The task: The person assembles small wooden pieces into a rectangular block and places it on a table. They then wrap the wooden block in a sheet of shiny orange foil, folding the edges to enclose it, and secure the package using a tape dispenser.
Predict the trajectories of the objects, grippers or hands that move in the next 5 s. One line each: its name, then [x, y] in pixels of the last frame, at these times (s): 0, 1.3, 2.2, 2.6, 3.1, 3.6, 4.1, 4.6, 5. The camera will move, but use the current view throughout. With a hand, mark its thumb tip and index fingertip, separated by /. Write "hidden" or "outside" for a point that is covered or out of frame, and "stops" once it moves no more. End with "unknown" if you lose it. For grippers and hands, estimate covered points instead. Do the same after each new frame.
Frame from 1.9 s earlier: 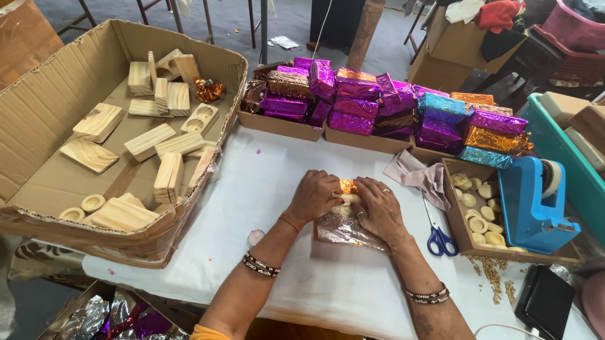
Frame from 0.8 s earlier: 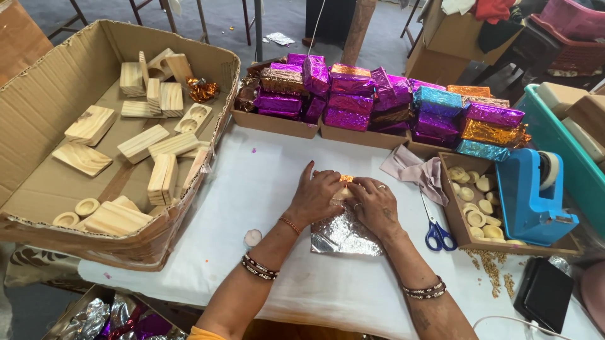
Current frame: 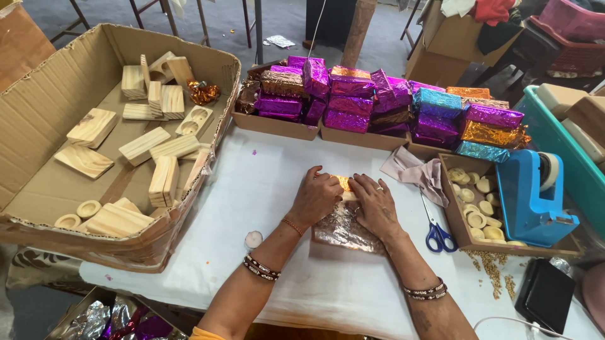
left hand: [340, 197]/[338, 195] [336, 193]/[334, 194] [338, 195]/[336, 182] [337, 193]/[336, 189] [337, 194]/[338, 177] [334, 192]/[334, 194] [335, 193]/[332, 196] [336, 192]/[336, 194] [338, 195]/[339, 192]
right hand: [353, 206]/[352, 179] [351, 198]/[354, 174] [353, 202]/[350, 183] [351, 202]/[351, 189] [355, 199]/[350, 189] [352, 200]/[353, 179] [353, 198]/[349, 183] [353, 200]/[352, 184] [365, 195]/[361, 190]

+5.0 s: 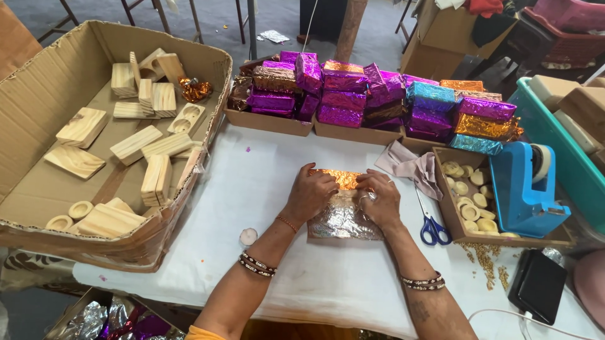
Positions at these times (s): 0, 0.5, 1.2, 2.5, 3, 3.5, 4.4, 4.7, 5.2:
strip of clear tape: hidden hidden hidden hidden hidden hidden [551, 189] [550, 195] [547, 210]
right hand: [361, 191]/[357, 187] [353, 191]/[352, 187] [365, 180]/[366, 178] [440, 185]/[442, 181] [556, 196]/[564, 199] [544, 195]/[543, 198] [556, 199]/[558, 199] [556, 204]/[556, 201] [547, 213]/[555, 213]

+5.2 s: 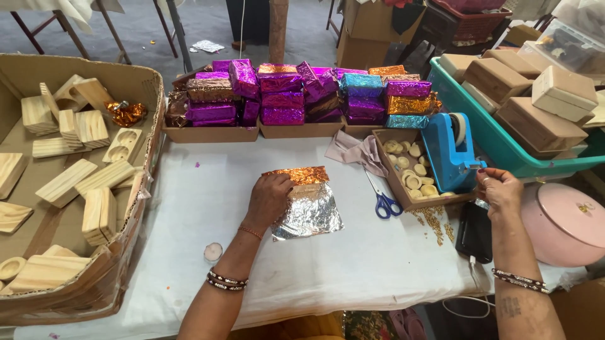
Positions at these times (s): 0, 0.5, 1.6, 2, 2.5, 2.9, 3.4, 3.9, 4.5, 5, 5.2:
shiny orange foil sheet: [306, 202] [307, 198] [306, 201] [300, 187] [304, 195] [300, 189] [306, 198] [309, 196] [301, 202] stops
strip of clear tape: [477, 168] [476, 170] [482, 168] [476, 171] [475, 170] [475, 171] [476, 175] [462, 171] [306, 183] [303, 186] [303, 187]
right hand: [478, 171]/[483, 170] [476, 172]/[479, 173] [488, 169]/[478, 176] [476, 172]/[476, 174] [475, 170]/[474, 173] [474, 170]/[473, 176] [475, 172]/[475, 178] [459, 168]/[460, 173] [304, 180]/[303, 185] [303, 187]/[305, 192] [302, 185]/[306, 192]

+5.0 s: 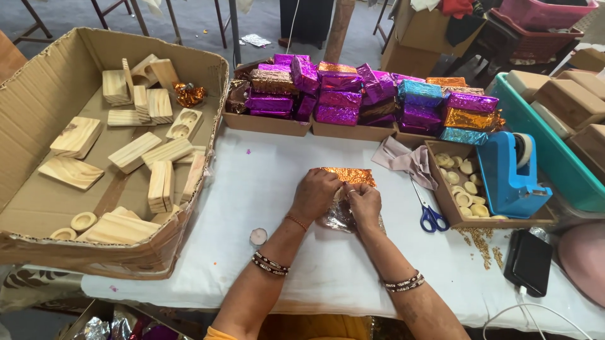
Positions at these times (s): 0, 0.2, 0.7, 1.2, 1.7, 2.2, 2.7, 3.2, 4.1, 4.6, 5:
left hand: [336, 187]/[337, 187] [334, 187]/[338, 186] [333, 187]/[337, 187] [334, 188]/[341, 184] [335, 188]/[340, 184] [338, 186]/[341, 177] [338, 187]/[339, 178] [330, 176]/[331, 166] [362, 226]/[347, 205] [355, 226]/[341, 218] [340, 185]/[340, 166]
right hand: [346, 186]/[346, 191] [346, 184]/[348, 191] [345, 185]/[349, 199] [346, 187]/[352, 193] [345, 188]/[353, 196] [351, 193]/[358, 200] [381, 173]/[381, 175] [366, 178]/[366, 172] [379, 171]/[378, 165] [372, 174]/[372, 166] [352, 190]/[356, 165]

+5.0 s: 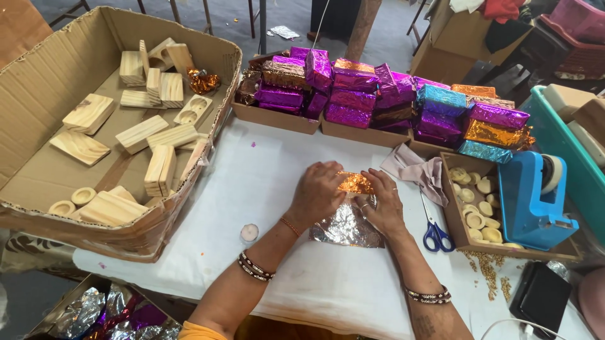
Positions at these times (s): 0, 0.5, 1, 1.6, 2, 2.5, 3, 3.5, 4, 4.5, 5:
shiny orange foil sheet: [350, 208] [352, 205] [352, 200] [356, 184] [363, 182] [353, 186] [347, 187] [348, 186] [347, 188] stops
left hand: [344, 193]/[346, 173] [337, 195]/[341, 169] [344, 231]/[338, 235] [341, 186]/[341, 184] [338, 184]/[338, 179] [337, 181]/[336, 176] [334, 196]/[329, 176] [333, 188]/[330, 174] [335, 187]/[330, 181] [336, 186]/[333, 176] [336, 183]/[334, 177]
right hand: [357, 199]/[364, 174] [370, 193]/[380, 174] [382, 188]/[386, 177] [398, 195]/[382, 172] [356, 198]/[374, 169] [356, 196]/[360, 177] [359, 196]/[359, 186] [360, 192]/[366, 179] [357, 194]/[368, 178] [362, 190]/[365, 187] [366, 189]/[368, 185]

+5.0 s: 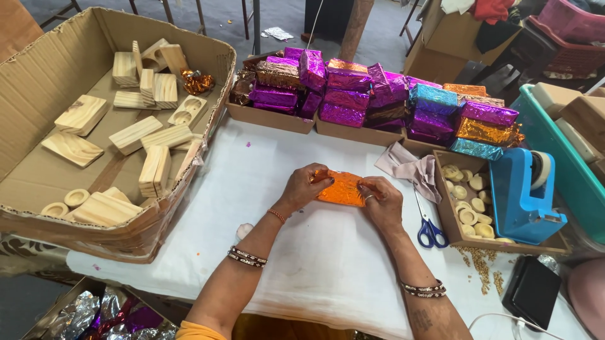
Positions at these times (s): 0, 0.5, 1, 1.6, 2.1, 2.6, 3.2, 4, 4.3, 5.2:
shiny orange foil sheet: [341, 189] [340, 192] [360, 178] [343, 188] [345, 192] [346, 193] [351, 195] [344, 191] stops
left hand: [331, 181]/[329, 175] [330, 181]/[328, 183] [328, 174]/[322, 174] [340, 191]/[332, 161] [336, 186]/[333, 185] [331, 182]/[332, 177] [342, 191]/[339, 189] [333, 185]/[329, 186] [335, 186]/[329, 188] [315, 173]/[313, 157]
right hand: [361, 186]/[362, 183] [359, 188]/[360, 187] [380, 177]/[380, 175] [365, 186]/[366, 184] [364, 189]/[365, 190] [368, 189]/[371, 180] [369, 190]/[370, 185] [370, 183]/[371, 192] [351, 192]/[351, 188] [357, 202]/[351, 185]

